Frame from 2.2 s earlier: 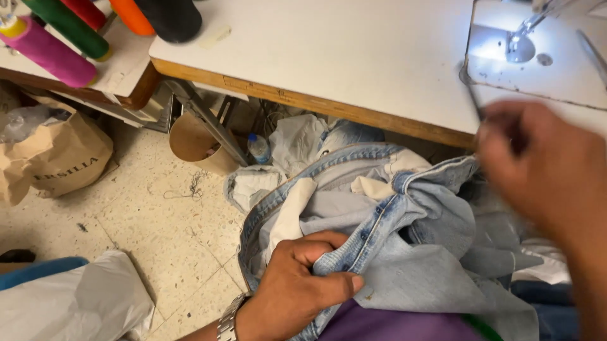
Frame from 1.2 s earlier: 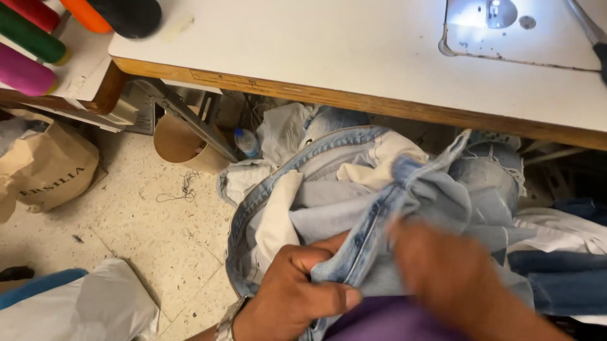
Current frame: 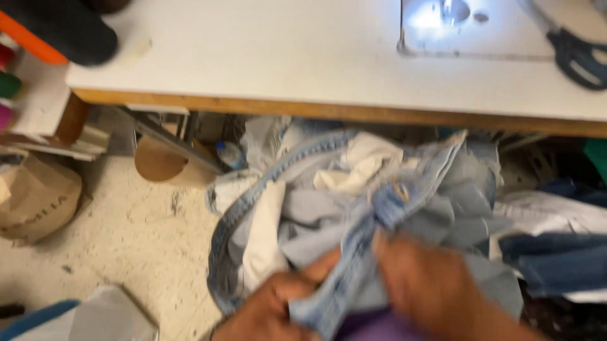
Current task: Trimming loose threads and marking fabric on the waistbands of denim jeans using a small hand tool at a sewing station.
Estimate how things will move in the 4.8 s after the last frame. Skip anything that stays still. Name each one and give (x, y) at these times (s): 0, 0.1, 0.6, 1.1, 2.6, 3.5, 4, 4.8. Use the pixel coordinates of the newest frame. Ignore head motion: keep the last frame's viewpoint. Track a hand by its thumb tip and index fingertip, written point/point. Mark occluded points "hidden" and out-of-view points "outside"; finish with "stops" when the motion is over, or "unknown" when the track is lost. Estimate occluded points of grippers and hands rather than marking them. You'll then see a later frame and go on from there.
light blue denim jeans: (346, 227) (353, 236) (354, 230) (351, 230) (365, 226) (349, 203) stops
small dark metal thread snips: hidden hidden (513, 156) (435, 136) (511, 136) (494, 227) (530, 239) (543, 245)
left hand: (314, 339)/(344, 339) outside/(324, 336) (304, 332)/(314, 287) (278, 246)/(276, 209) (329, 227)/(318, 251) (382, 266)/(363, 246) (377, 248)/(374, 247) (382, 239)/(398, 252)
right hand: (371, 293)/(380, 287) (389, 275)/(385, 261) (503, 189)/(520, 182) (409, 155)/(412, 136) (515, 64)/(530, 90) (421, 228)/(425, 260) (456, 226)/(455, 277) (479, 249)/(450, 215)

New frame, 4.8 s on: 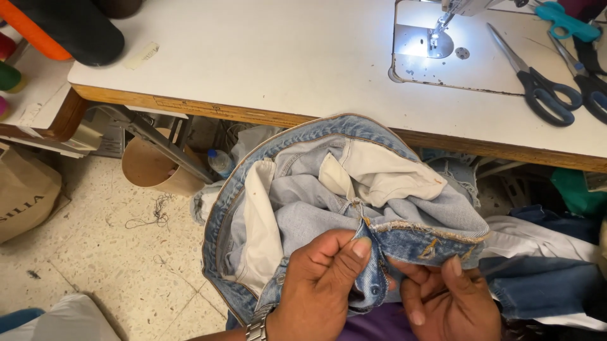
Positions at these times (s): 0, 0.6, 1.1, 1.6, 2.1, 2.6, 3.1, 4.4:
light blue denim jeans: (337, 208) (338, 198) (346, 210) (354, 225) (348, 224) (328, 230) (307, 230) (312, 228)
small dark metal thread snips: (506, 254) (514, 258) (398, 187) (441, 228) (448, 210) (436, 285) (362, 269) hidden
left hand: (366, 243)/(380, 256) (381, 264)/(382, 219) (364, 251)/(355, 258) (350, 227)/(355, 205) (263, 263)/(290, 201) (235, 284)/(243, 253) (240, 285)/(240, 256) (259, 298)/(247, 281)
right hand: (453, 258)/(428, 226) (422, 240)/(427, 285) (371, 188)/(373, 170) (413, 216)/(412, 206) (435, 185)/(432, 182) (416, 245)/(398, 231) (334, 266)/(328, 234) (326, 259)/(323, 247)

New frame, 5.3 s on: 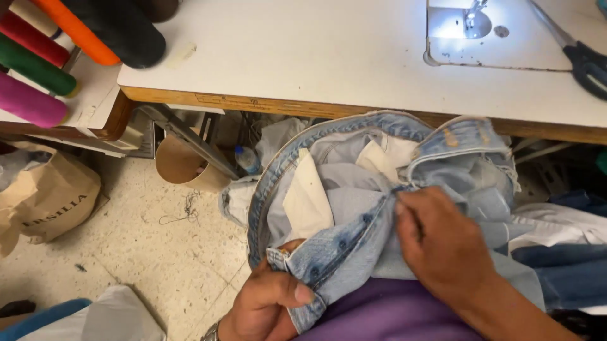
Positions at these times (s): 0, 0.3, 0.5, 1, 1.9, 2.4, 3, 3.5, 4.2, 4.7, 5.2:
light blue denim jeans: (375, 213) (381, 218) (377, 215) (364, 220) (366, 217) (379, 219) (390, 221) (383, 216) (374, 216) (362, 221) (366, 223)
small dark metal thread snips: (415, 223) (440, 209) (435, 236) (499, 216) (529, 219) hidden hidden hidden hidden hidden hidden
left hand: (307, 294)/(339, 241) (303, 284)/(333, 220) (293, 270)/(320, 217) (298, 280)/(300, 268) (310, 277)/(288, 271) (301, 272)/(284, 263) (332, 305)/(323, 276) (343, 302)/(337, 291) (321, 300)/(317, 286) (318, 324)/(325, 305) (320, 328)/(321, 314)
right hand: (393, 245)/(391, 232) (433, 217)/(437, 197) (423, 239)/(422, 218) (430, 213)/(428, 222) (454, 235)/(451, 209) unknown

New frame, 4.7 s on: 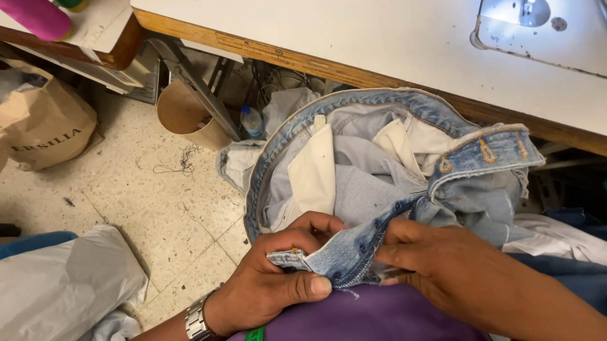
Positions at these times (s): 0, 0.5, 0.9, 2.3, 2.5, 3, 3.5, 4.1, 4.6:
light blue denim jeans: (379, 189) (386, 190) (391, 194) (401, 190) (394, 189) (382, 186) (378, 193) (400, 199) (415, 191)
small dark metal thread snips: hidden hidden (556, 248) hidden hidden hidden (498, 245) (545, 166) (502, 190)
left hand: (325, 281)/(332, 265) (326, 285)/(327, 273) (322, 276)/(321, 264) (284, 236)/(275, 200) (277, 227)/(267, 202) (296, 230)/(277, 215) (263, 194)/(246, 170) (456, 109)/(465, 74) (558, 120)/(508, 100)
right hand: (387, 281)/(368, 274) (412, 253)/(398, 245) outside/(599, 216) unknown

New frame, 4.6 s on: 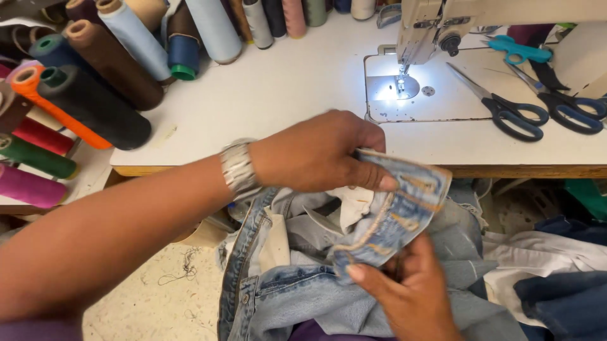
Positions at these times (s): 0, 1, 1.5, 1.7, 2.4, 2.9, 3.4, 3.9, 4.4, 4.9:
light blue denim jeans: (337, 260) (312, 252) (306, 250) (305, 249) (311, 252) (314, 254) (316, 257) (321, 262) (317, 263) (320, 256)
small dark metal thread snips: (417, 237) (357, 303) (342, 299) (338, 298) (342, 310) hidden hidden hidden (394, 340) hidden
left hand: (394, 187)/(364, 177) (299, 287)/(320, 283) (310, 290)/(328, 279) (312, 295)/(328, 284) (322, 301)/(331, 303) (339, 325)/(347, 327) (344, 331)/(354, 321) (347, 326)/outside (335, 307)/(329, 332) (329, 329)/(322, 287)
right hand: (353, 266)/(380, 223) (366, 323)/(357, 289) (356, 319)/(350, 289) (347, 316)/(344, 290) (357, 321)/(353, 308) outside/(367, 333) (386, 335)/(364, 327) outside outside/(397, 322) (378, 330)/(354, 313)

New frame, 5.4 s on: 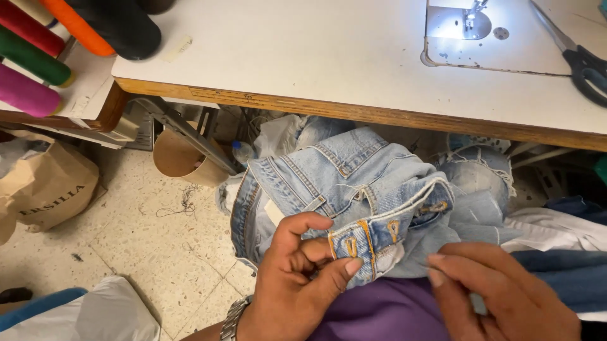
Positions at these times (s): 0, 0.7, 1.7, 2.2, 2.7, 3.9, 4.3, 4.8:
light blue denim jeans: (356, 199) (359, 202) (362, 200) (368, 196) (374, 197) (373, 203) (372, 211) (362, 203)
small dark metal thread snips: hidden hidden hidden (392, 263) hidden (367, 276) (405, 282) hidden
left hand: (356, 264)/(333, 227) (364, 258)/(366, 256) (360, 250)/(361, 254) (377, 280)/(372, 280) (370, 277)/(369, 278) (368, 297)/(363, 298) (316, 250)/(305, 225) (362, 282)/(363, 271)
right hand: (434, 263)/(435, 252) (383, 268)/(392, 243) (432, 295)/(412, 258) (423, 278)/(405, 265) (416, 276)/(401, 248) (380, 287)/(375, 270) (411, 296)/(394, 273) (422, 242)/(410, 222)

